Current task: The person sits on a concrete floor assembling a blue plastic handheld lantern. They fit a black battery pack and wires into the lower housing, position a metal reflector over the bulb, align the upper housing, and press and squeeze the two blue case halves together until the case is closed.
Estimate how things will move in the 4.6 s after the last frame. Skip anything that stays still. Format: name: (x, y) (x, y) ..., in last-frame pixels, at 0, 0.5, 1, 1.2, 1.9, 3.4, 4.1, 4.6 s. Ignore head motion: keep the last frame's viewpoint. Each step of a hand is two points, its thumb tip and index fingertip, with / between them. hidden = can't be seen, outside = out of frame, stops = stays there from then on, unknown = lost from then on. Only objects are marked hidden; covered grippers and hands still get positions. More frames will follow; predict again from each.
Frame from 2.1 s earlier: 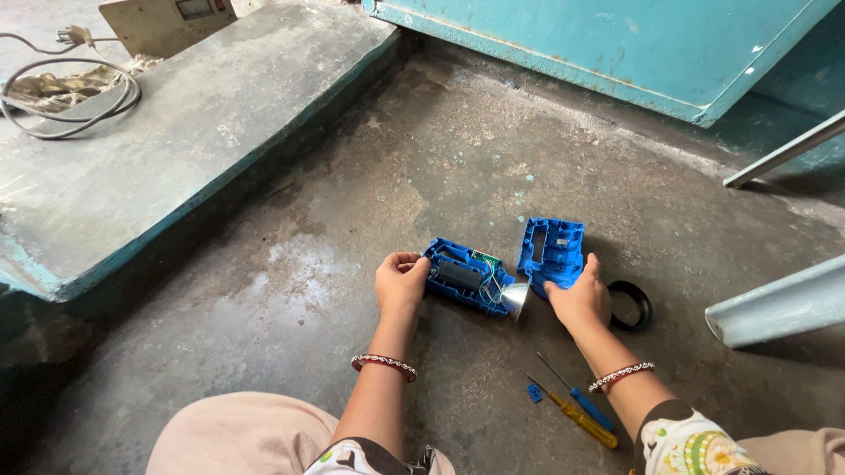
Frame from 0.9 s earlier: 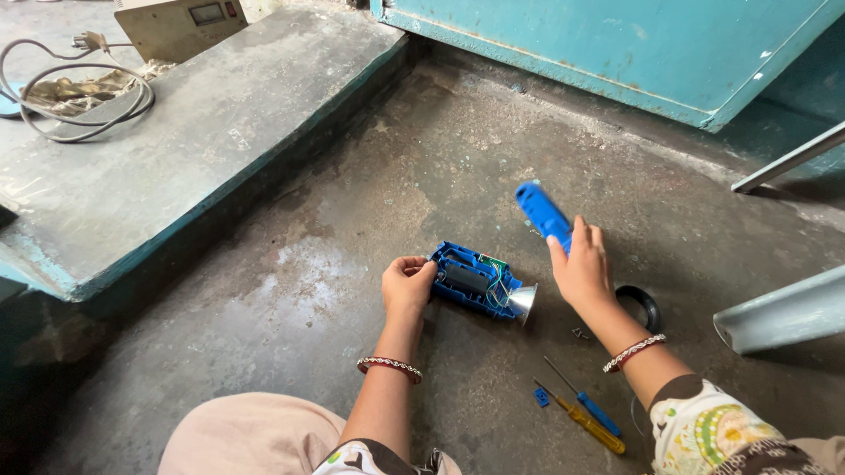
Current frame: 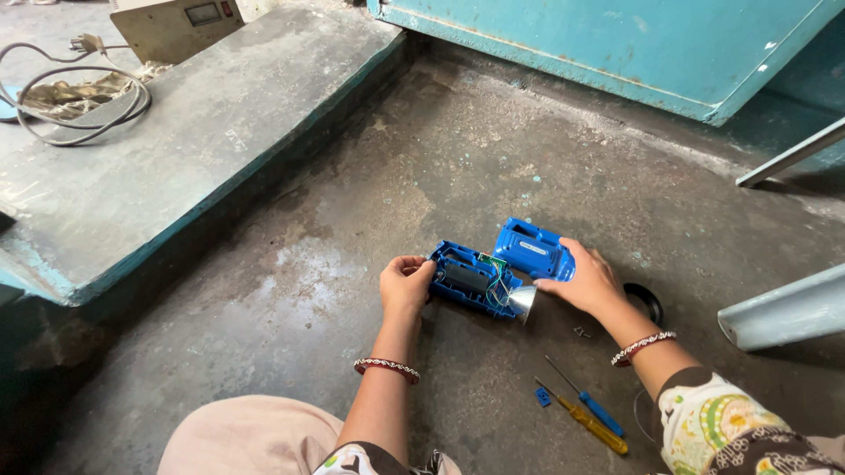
blue lantern upper housing with label: (535, 251) (533, 231) (472, 252) (471, 261) (476, 268) (462, 270) (465, 260) (465, 261)
blue lantern lower housing with battery and reflector: (475, 281) (477, 280) (464, 290) (461, 289) (465, 293) (453, 288) (449, 283) (449, 283)
right hand: (540, 286)/(563, 240) (533, 258)/(557, 244) (483, 288)/(510, 244) (483, 297)/(510, 253) (488, 306)/(513, 264) (459, 303)/(465, 244) (459, 286)/(474, 234) (459, 289)/(474, 237)

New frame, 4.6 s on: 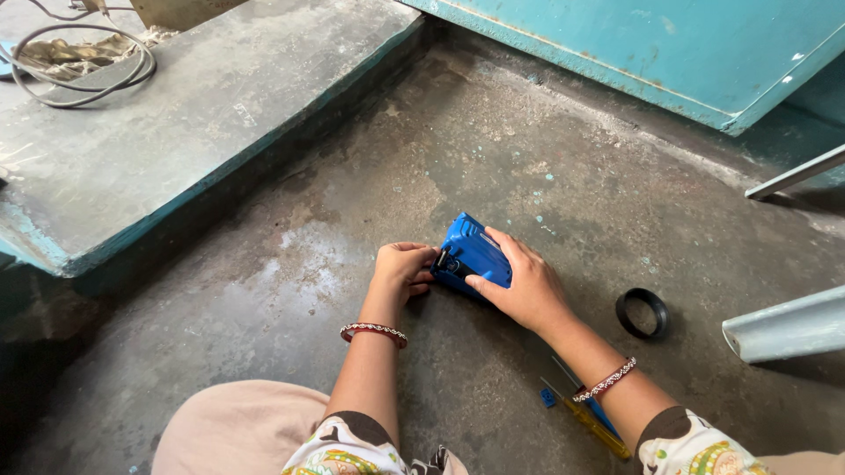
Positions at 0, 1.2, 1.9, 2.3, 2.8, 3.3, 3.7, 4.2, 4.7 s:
blue lantern lower housing with battery and reflector: (458, 273) (453, 276) (453, 279) (452, 280) (454, 282) (450, 281) (451, 280) (452, 280) (473, 260)
left hand: (435, 251)/(431, 252) (432, 253)/(431, 252) (434, 252)/(429, 252) (433, 254)/(430, 253) (430, 255)/(431, 255) (431, 255)/(431, 255) (443, 243)/(432, 253) (438, 230)/(430, 249) (468, 226)/(467, 239)
right hand: (471, 279)/(489, 228) (467, 297)/(470, 233) (471, 286)/(474, 235) (468, 289)/(472, 239) (468, 288)/(474, 241) (465, 294)/(472, 244) (465, 301)/(473, 237) (469, 309)/(476, 236) (469, 282)/(499, 220)

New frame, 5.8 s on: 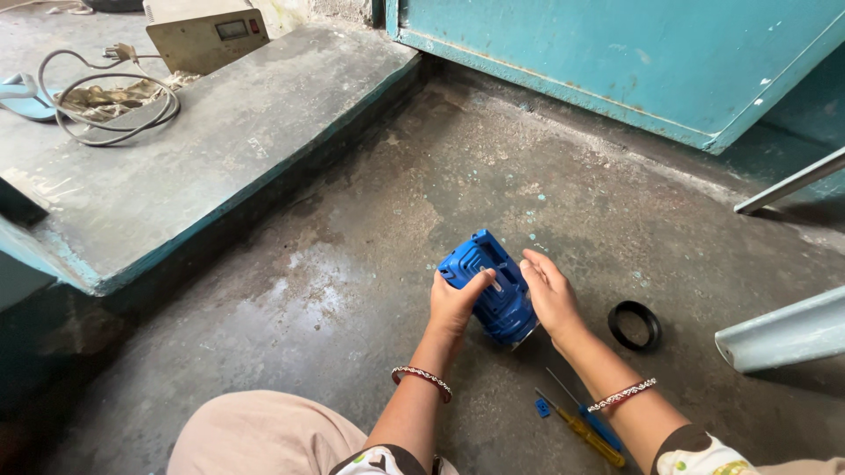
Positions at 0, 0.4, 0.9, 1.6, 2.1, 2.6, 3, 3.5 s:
blue lantern upper housing with label: (491, 284) (503, 275) (509, 274) (510, 275) (508, 268) (482, 275) (474, 277) (475, 278)
blue lantern lower housing with battery and reflector: (488, 298) (500, 290) (497, 275) (498, 268) (497, 273) (486, 299) (474, 289) (469, 295)
left hand: (491, 272)/(470, 259) (515, 280)/(488, 249) (525, 297)/(494, 252) (531, 300)/(496, 259) (523, 286)/(487, 254) (484, 265)/(465, 263) (484, 262)/(446, 265) (460, 282)/(439, 269)
right hand: (525, 261)/(522, 250) (520, 247)/(517, 227) (521, 255)/(519, 236) (519, 264)/(517, 258) (514, 258)/(521, 229) (490, 293)/(497, 257) (472, 312)/(492, 262) (470, 311)/(492, 261)

